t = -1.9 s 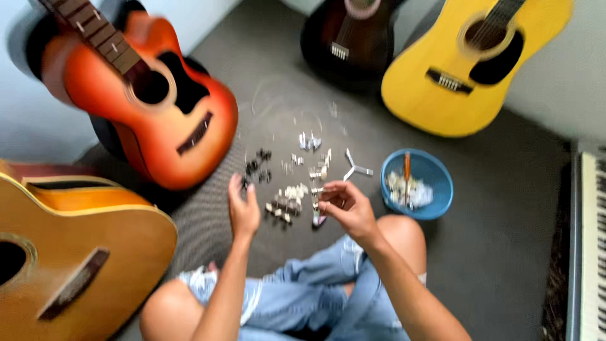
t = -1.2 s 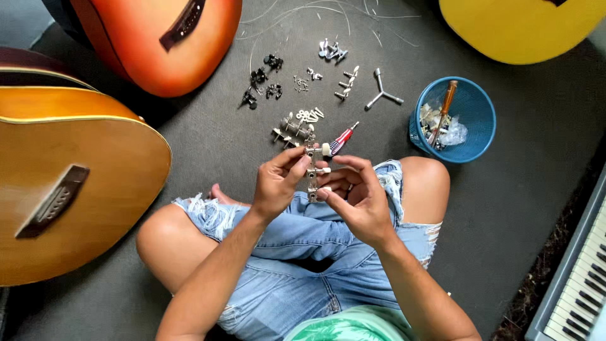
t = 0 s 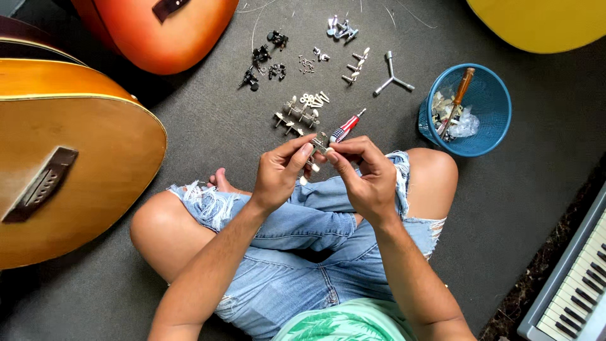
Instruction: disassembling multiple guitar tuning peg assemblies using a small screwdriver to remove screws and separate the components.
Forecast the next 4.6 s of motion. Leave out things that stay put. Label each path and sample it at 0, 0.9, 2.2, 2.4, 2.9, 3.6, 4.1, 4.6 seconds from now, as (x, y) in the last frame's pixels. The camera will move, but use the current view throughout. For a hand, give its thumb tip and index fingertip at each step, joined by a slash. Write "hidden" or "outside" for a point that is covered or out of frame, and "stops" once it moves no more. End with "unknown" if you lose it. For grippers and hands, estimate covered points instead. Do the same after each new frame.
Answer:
metal tuning peg strip with white knobs: (313, 155) (316, 153) (326, 86) (329, 86) (334, 94) (339, 99) (340, 101) (335, 103)
American flag screwdriver: (347, 127) (347, 127) (396, 131) (425, 136) (405, 133) (402, 135) stops
left hand: (308, 147)/(316, 134) (323, 157)/(322, 138) (318, 70)/(324, 52) (322, 79)/(325, 61) (328, 100)/(326, 74) (331, 103)/(331, 80) (332, 107)/(333, 86) (341, 110)/(341, 85)
right hand: (330, 152)/(332, 145) (333, 154)/(335, 145) (391, 142)/(403, 125) (425, 143)/(428, 131) (421, 141)/(430, 130) (411, 147)/(431, 131) (432, 157)/(420, 131) (425, 151)/(431, 122)

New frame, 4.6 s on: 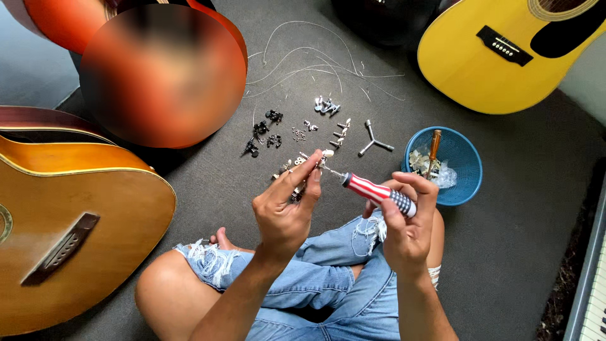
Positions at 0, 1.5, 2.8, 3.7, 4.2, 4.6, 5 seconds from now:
metal tuning peg strip with white knobs: (313, 169) (303, 178) (300, 181) (301, 182) (303, 181) (304, 185) (304, 188)
American flag screwdriver: (374, 192) (345, 200) (344, 197) (343, 193) (360, 191) (348, 193) (349, 197)
left hand: (319, 173)/(316, 156) (303, 180)/(301, 164) (300, 182)/(297, 166) (295, 182)/(296, 165) (306, 191)/(292, 162) (307, 194)/(297, 165) (312, 196)/(278, 162)
right hand: (393, 202)/(396, 178) (354, 205)/(362, 187) (343, 203)/(363, 182) (345, 199)/(358, 184) (336, 179)/(344, 186) (313, 183)/(330, 187) (321, 186)/(338, 190)

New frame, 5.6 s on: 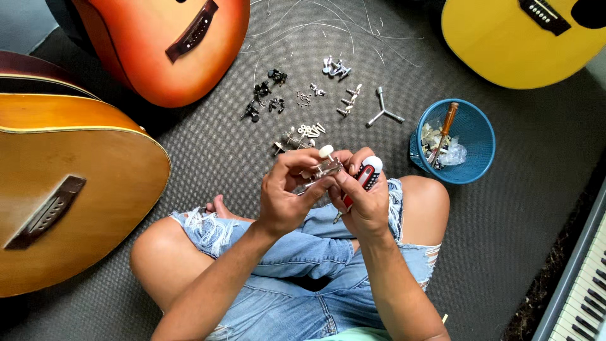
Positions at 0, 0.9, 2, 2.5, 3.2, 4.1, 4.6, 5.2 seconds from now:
metal tuning peg strip with white knobs: (319, 173) (305, 166) stops
American flag screwdriver: (360, 183) (379, 183) (373, 169) (369, 172) (366, 168) (365, 164) (360, 169) (361, 171)
left hand: (332, 184)/(318, 162) (293, 155)/(301, 151) (296, 155)/(306, 150) (297, 153)/(305, 147) (300, 150)/(307, 148) (308, 150)/(312, 151) stops
right hand: (338, 170)/(353, 172) (397, 174)/(379, 161) (398, 173)/(393, 159) (387, 177)/(389, 162) (372, 172)/(384, 155) (386, 163)/(379, 153) (376, 170)/(369, 160) (371, 176)/(379, 155)

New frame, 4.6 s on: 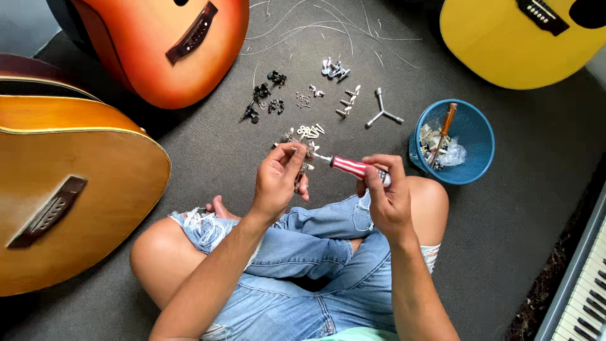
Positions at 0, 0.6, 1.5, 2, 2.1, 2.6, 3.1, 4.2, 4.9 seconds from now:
right hand: (372, 169)/(365, 160) (367, 175)/(375, 155) (363, 179)/(370, 163) (366, 175)/(379, 160) (374, 171)/(378, 159) (366, 175)/(375, 163) (363, 174)/(376, 158) (367, 172)/(375, 159) (364, 175)/(371, 158)

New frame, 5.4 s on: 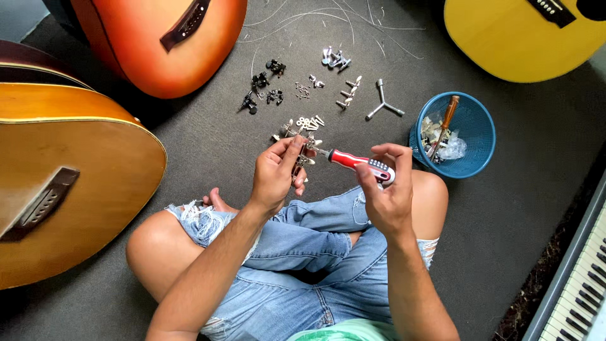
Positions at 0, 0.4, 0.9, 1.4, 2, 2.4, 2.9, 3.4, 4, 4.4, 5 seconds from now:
metal tuning peg strip with white knobs: (303, 158) (301, 158) (304, 159) (306, 160) (275, 141) (272, 139) (274, 137) (271, 137) (270, 136) (271, 136) (284, 143)
American flag screwdriver: (357, 165) (355, 166) (388, 167) (347, 160) (333, 150) (319, 154) (314, 153) (325, 145) (356, 131) (368, 130) (330, 175)
left hand: (298, 137)/(308, 144) (297, 137)/(308, 143) (300, 139)/(311, 145) (300, 141)/(311, 144) (263, 121)/(277, 121) (262, 119)/(273, 118) (262, 119)/(273, 120) (260, 118)/(271, 119) (259, 120)/(270, 120) (259, 119)/(270, 120) (274, 124)/(285, 125)
right hand: (363, 166)/(376, 150) (359, 164)/(372, 154) (385, 149)/(386, 154) (318, 157)/(338, 156) (326, 154)/(327, 142) (312, 159)/(314, 155) (308, 160)/(308, 156) (310, 150)/(311, 147) (342, 131)/(344, 129) (353, 128)/(358, 125) (314, 143)/(315, 135)

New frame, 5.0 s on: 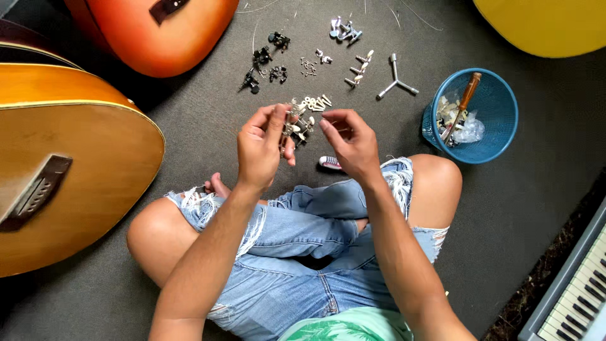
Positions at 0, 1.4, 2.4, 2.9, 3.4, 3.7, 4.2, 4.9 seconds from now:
metal tuning peg strip with white knobs: (288, 128) (304, 136) (296, 131) (292, 131) (294, 132) (294, 133) (305, 137) (316, 142)
small metal tuner gear: hidden (313, 133) (377, 135) (368, 104) (354, 110) stops
left hand: (277, 107)/(289, 108) (300, 124)/(308, 123) (290, 114)/(299, 116) (285, 113)/(294, 114) (286, 116)/(296, 117) (285, 115)/(294, 117) (292, 118)/(307, 118) (304, 126)/(319, 124)
right hand: (320, 127)/(321, 118) (316, 133)/(316, 130) (384, 133)/(378, 130) (367, 106)/(368, 100) (356, 115)/(353, 106) (357, 114)/(356, 102) (313, 145)/(317, 122) (317, 146)/(318, 135)

